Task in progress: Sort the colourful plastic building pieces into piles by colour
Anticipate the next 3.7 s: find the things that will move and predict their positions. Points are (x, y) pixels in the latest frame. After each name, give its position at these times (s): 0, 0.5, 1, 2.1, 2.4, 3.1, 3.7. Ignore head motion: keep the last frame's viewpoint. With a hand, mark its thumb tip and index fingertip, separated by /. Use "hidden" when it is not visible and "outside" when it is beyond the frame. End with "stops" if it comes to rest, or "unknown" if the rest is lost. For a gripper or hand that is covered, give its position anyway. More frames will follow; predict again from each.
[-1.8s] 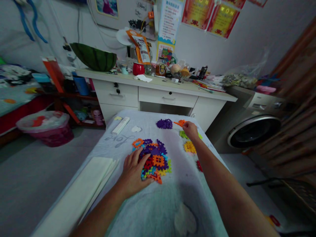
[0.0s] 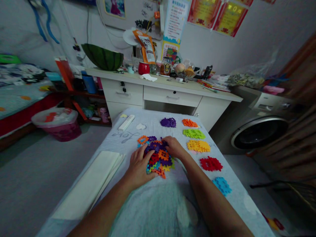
purple plastic piece: (163, 142) (167, 138) (173, 122) hidden hidden hidden hidden
purple plastic piece: (152, 138) (152, 138) (152, 138) (152, 139) (157, 135) (168, 124) hidden
left hand: (155, 173)/(154, 152) (155, 172)/(154, 151) (155, 170)/(153, 151) (150, 156)/(147, 145) (149, 152)/(148, 144) stops
right hand: (168, 147)/(161, 142) (173, 138)/(169, 136) (175, 124)/(173, 122) (155, 142)/(152, 140) (160, 135)/(158, 135) (171, 126)/(170, 127) (152, 135)/(152, 133)

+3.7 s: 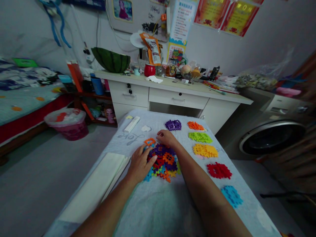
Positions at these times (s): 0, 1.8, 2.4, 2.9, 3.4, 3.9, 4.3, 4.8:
purple square lattice piece: hidden (161, 149) (161, 149) (161, 149) (163, 148) (174, 144) (173, 148) (173, 146)

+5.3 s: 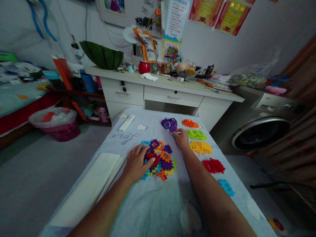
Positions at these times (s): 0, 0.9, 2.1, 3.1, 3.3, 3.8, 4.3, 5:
solid purple square piece: (167, 149) (167, 149) (170, 142) (172, 124) hidden hidden hidden hidden
purple window piece: (155, 144) (155, 144) (155, 144) (155, 144) (155, 144) (155, 144) (153, 143) (169, 128)
right hand: (173, 132)/(175, 132) (176, 135)/(174, 132) (175, 141)/(174, 138) (176, 129)/(175, 124) (169, 132)/(167, 131) (158, 142)/(155, 138) (160, 145)/(155, 144) (173, 131)/(171, 130)

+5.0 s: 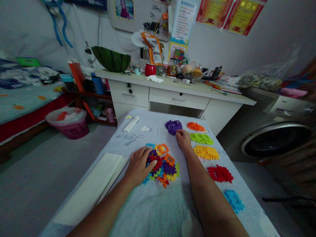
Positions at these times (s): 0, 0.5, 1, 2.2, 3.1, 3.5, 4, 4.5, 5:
purple window piece: (173, 131) (167, 136) (167, 135) hidden hidden hidden hidden hidden hidden
orange window piece: (169, 160) (169, 160) (169, 160) (168, 156) (195, 130) (201, 125) (197, 126) hidden hidden
left hand: (154, 161)/(153, 151) (154, 161)/(153, 150) (154, 161)/(154, 150) (156, 165)/(153, 150) (157, 170)/(154, 151) stops
right hand: (177, 134)/(176, 133) (173, 136)/(171, 131) (170, 138)/(167, 137) (168, 166)/(166, 155) (197, 132)/(193, 131) (208, 127)/(205, 125) (203, 127)/(202, 125) (196, 128)/(194, 127) (169, 152)/(162, 145)

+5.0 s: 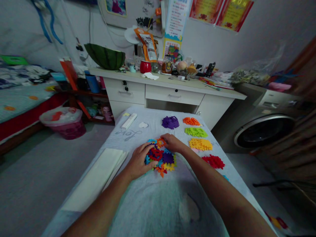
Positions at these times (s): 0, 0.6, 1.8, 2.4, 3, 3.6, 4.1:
orange square frame piece: (160, 142) (172, 135) hidden hidden hidden hidden hidden
left hand: (156, 162)/(155, 146) (154, 157)/(152, 143) (156, 162)/(155, 146) (158, 164)/(156, 146) (158, 163)/(156, 147) (154, 155)/(156, 153) (152, 159)/(158, 150)
right hand: (166, 145)/(160, 139) (174, 140)/(172, 133) (184, 123)/(183, 121) (163, 152)/(161, 142) (165, 150)/(166, 148) (161, 152)/(165, 150) (159, 152)/(162, 149)

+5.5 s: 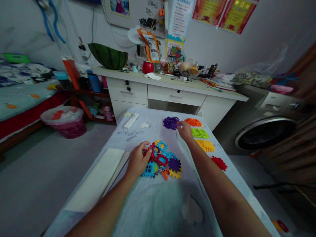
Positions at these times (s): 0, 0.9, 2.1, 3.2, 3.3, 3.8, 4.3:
solid purple square piece: (174, 165) (175, 152) (172, 122) hidden hidden hidden hidden
light blue square frame piece: hidden hidden (171, 158) (183, 147) (194, 151) (230, 186) hidden
left hand: (150, 150)/(150, 144) (159, 159)/(157, 147) (160, 165)/(157, 146) (162, 171)/(161, 150) (163, 172)/(162, 150) (162, 170)/(162, 152) (158, 159)/(160, 151)
right hand: (179, 127)/(176, 125) (177, 160)/(175, 147) (174, 128)/(172, 124) (186, 154)/(183, 144) (197, 159)/(193, 148) (237, 196)/(221, 178) (210, 182)/(202, 169)

